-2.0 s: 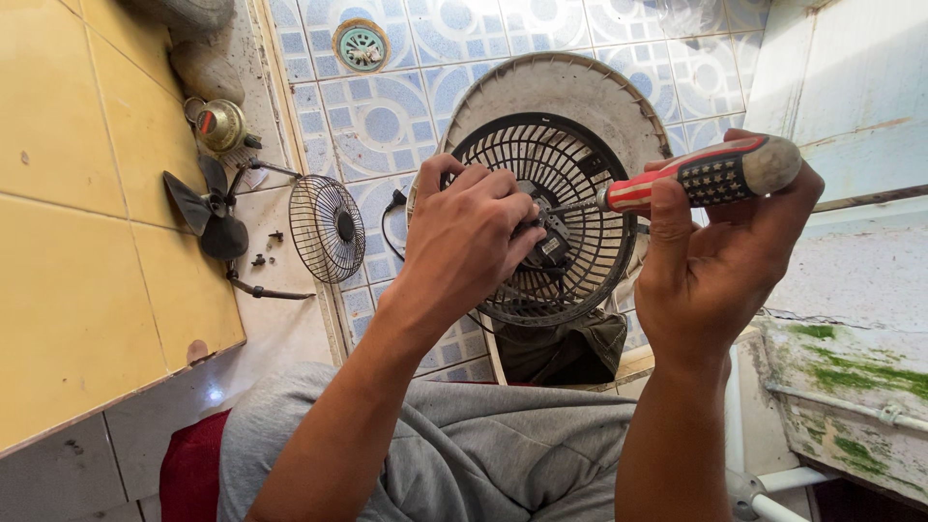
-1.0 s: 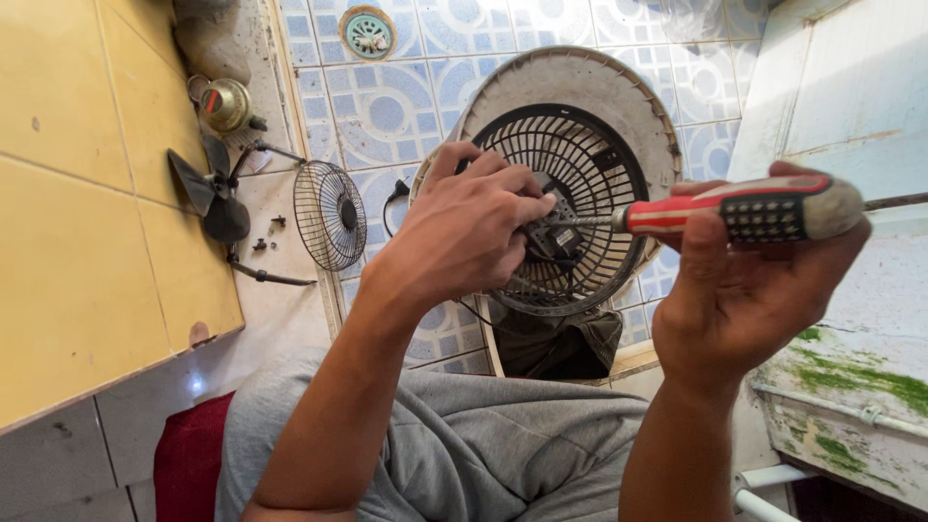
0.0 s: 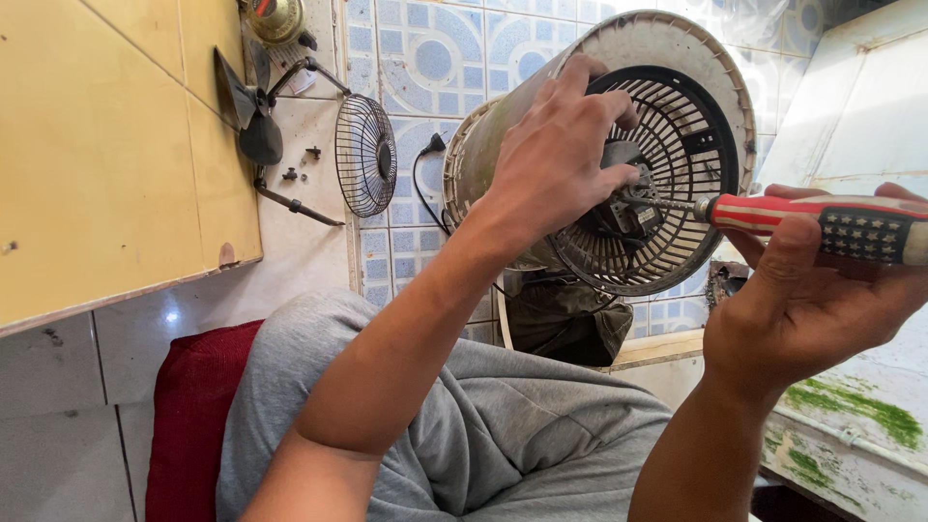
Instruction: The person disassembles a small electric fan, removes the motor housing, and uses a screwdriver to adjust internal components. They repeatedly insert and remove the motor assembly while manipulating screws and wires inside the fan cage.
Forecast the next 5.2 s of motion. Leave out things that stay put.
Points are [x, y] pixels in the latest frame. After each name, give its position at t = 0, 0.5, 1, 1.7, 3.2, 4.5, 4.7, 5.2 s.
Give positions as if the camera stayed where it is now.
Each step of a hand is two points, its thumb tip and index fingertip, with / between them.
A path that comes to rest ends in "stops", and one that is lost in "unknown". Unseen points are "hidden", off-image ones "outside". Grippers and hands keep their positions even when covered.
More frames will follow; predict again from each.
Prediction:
red flag-pattern screwdriver: [790, 220] [789, 222] [785, 226] [760, 245] [733, 212] [773, 221] [762, 217] [798, 191]
small metal fan motor: [634, 207] [635, 207] [635, 207] [631, 203] [633, 205] [626, 217] [624, 220] [617, 216]
left hand: [635, 181]/[625, 126] [626, 178]/[620, 136] [627, 180]/[618, 139] [625, 179]/[612, 141] [628, 176]/[603, 140] [638, 234]/[626, 179] [710, 354]/[594, 258] [626, 296]/[546, 220]
right hand: [788, 240]/[876, 216] [778, 239]/[869, 211] [760, 238]/[859, 214] [742, 257]/[849, 228] [737, 207]/[790, 181] [832, 243]/[810, 222] [841, 235]/[818, 212] [891, 244]/[863, 244]

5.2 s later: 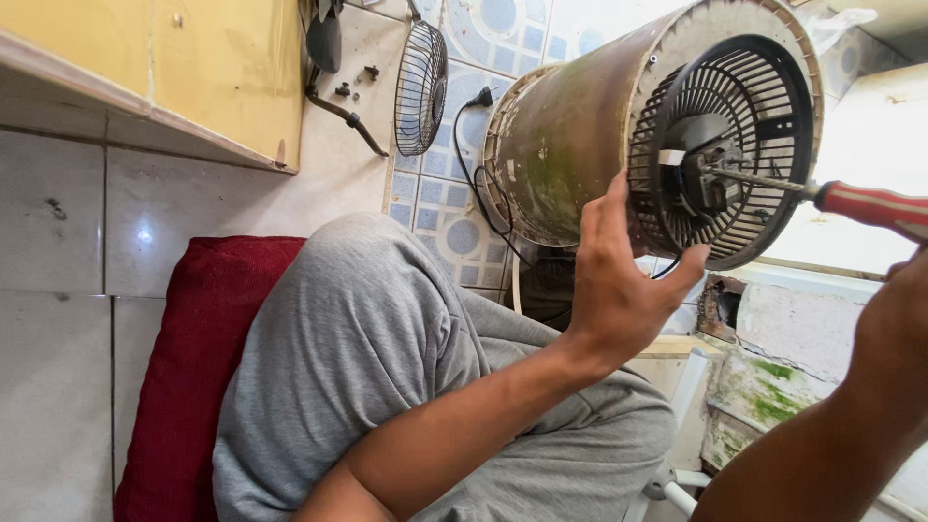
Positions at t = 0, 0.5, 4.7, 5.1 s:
red flag-pattern screwdriver: [848, 200] hidden hidden outside
left hand: [702, 254]/[630, 171] [699, 239]/[632, 158] [669, 202]/[628, 143] [658, 193]/[605, 125]

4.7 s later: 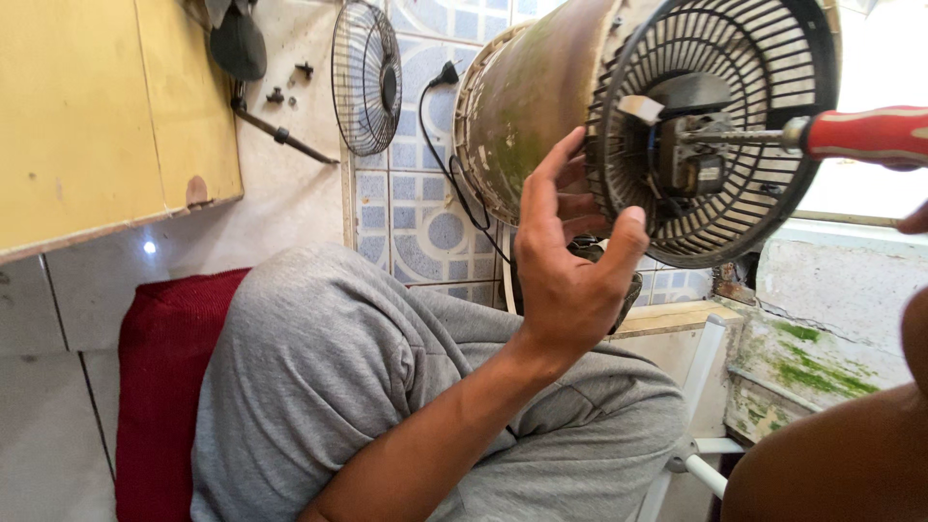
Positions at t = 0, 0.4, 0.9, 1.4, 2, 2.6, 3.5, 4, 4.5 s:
black plastic fan cage: [708, 128] [701, 120] [701, 120] [717, 125] [724, 124] [738, 122] [795, 120] stops
small metal fan motor: [692, 152] [676, 143] [676, 143] [693, 152] [714, 151] [742, 147] [917, 137] stops
long thin metal screw: hidden hidden hidden hidden hidden hidden [920, 120] [877, 134] [801, 139]
left hand: [633, 212]/[580, 139] [615, 209]/[538, 132] [775, 103]/[808, 58] [716, 144]/[684, 142] [723, 130]/[722, 107] [738, 131]/[726, 111] [917, 101]/[903, 80] [834, 59]/[839, 48] [818, 52]/[814, 35]

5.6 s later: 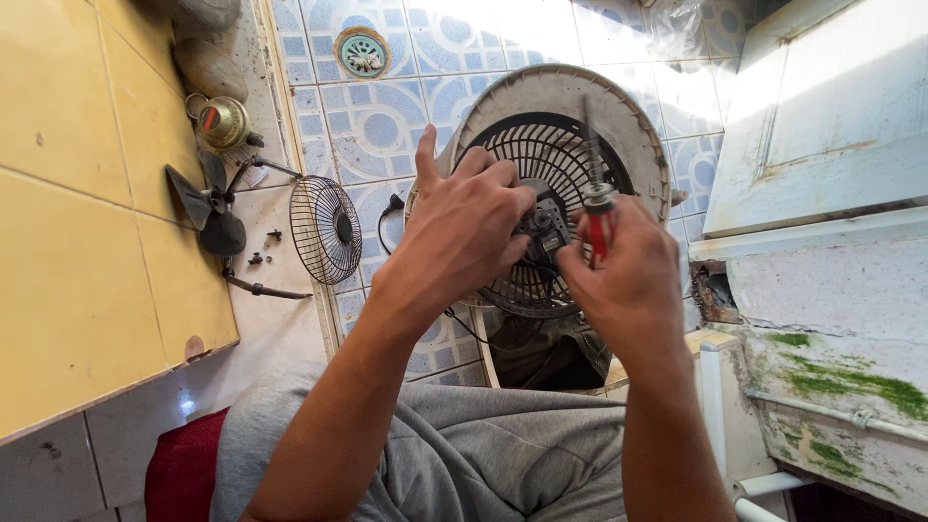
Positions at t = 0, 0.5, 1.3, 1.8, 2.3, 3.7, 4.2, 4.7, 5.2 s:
red flag-pattern screwdriver: [597, 210] [538, 226] [542, 226] [561, 223] [590, 235] [621, 244] [625, 246] [638, 244] [646, 242]
small metal fan motor: [544, 228] [524, 236] [532, 232] [542, 232] [560, 234] [575, 236] stops
left hand: [519, 239]/[521, 211] [499, 205]/[509, 202] [514, 243]/[513, 243] [506, 223]/[511, 203] [519, 232]/[529, 210] [549, 243]/[539, 237] [538, 219]/[539, 218] [543, 238]/[529, 237] [548, 232]/[541, 231]
right hand: [571, 244]/[590, 232] [542, 234]/[550, 206] [526, 258]/[562, 221] [546, 258]/[573, 225] [565, 259]/[599, 245] [568, 258]/[612, 253] [570, 261]/[618, 256] stops

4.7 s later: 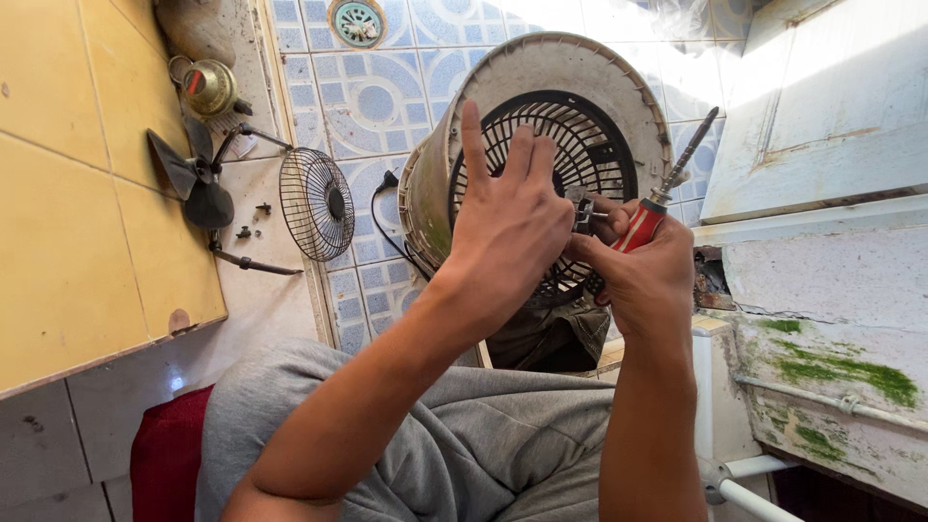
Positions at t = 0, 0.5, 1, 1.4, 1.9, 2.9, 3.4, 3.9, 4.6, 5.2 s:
red flag-pattern screwdriver: [647, 218] [652, 216] [668, 227] [669, 231] [669, 234] [658, 233] [646, 230] [640, 228] [632, 225] [640, 224]
black plastic fan cage: [542, 197] [542, 197] [562, 198] [566, 200] [566, 200] [565, 202] [561, 202] stops
left hand: [542, 218]/[527, 216] [547, 212]/[540, 210] [563, 204]/[551, 205] [575, 174]/[572, 167] [540, 174]/[542, 218] [535, 190]/[543, 211] [531, 191]/[537, 213] [533, 187]/[532, 212] [542, 185]/[543, 204] [534, 195]/[556, 192]
right hand: [567, 241]/[614, 241] [565, 240]/[616, 240] [584, 246]/[627, 242] [583, 249]/[626, 247] [579, 247]/[621, 251] [579, 244]/[620, 247] [578, 233]/[626, 202] [577, 231]/[614, 204] [574, 228]/[600, 193] [588, 218]/[619, 178]

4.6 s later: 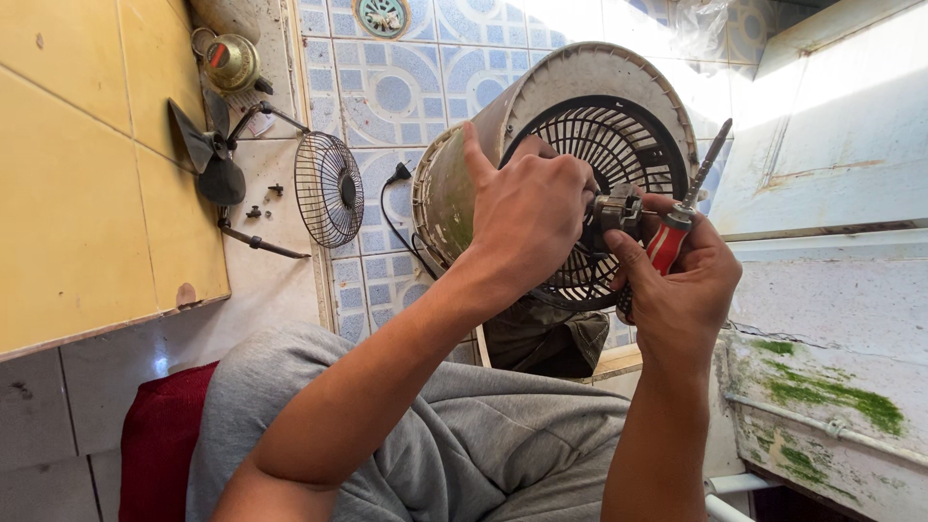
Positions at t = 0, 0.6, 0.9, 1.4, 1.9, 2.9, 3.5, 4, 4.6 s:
red flag-pattern screwdriver: [671, 233] [680, 234] [681, 229] [672, 233] [656, 233] [645, 235] [655, 246] stops
left hand: [583, 187]/[580, 206] [574, 196]/[596, 195] [591, 198]/[614, 196] [566, 192]/[601, 163] [557, 192]/[594, 167] [551, 204]/[564, 183] [554, 205]/[543, 218] [558, 193]/[567, 187] [563, 213]/[550, 232]
right hand: [611, 232]/[640, 200] [629, 224]/[661, 186] [636, 223]/[664, 184] [622, 229]/[653, 187] [611, 230]/[645, 184] [581, 235]/[633, 191] [594, 244]/[633, 206] [602, 247]/[646, 209] [598, 249]/[645, 207]

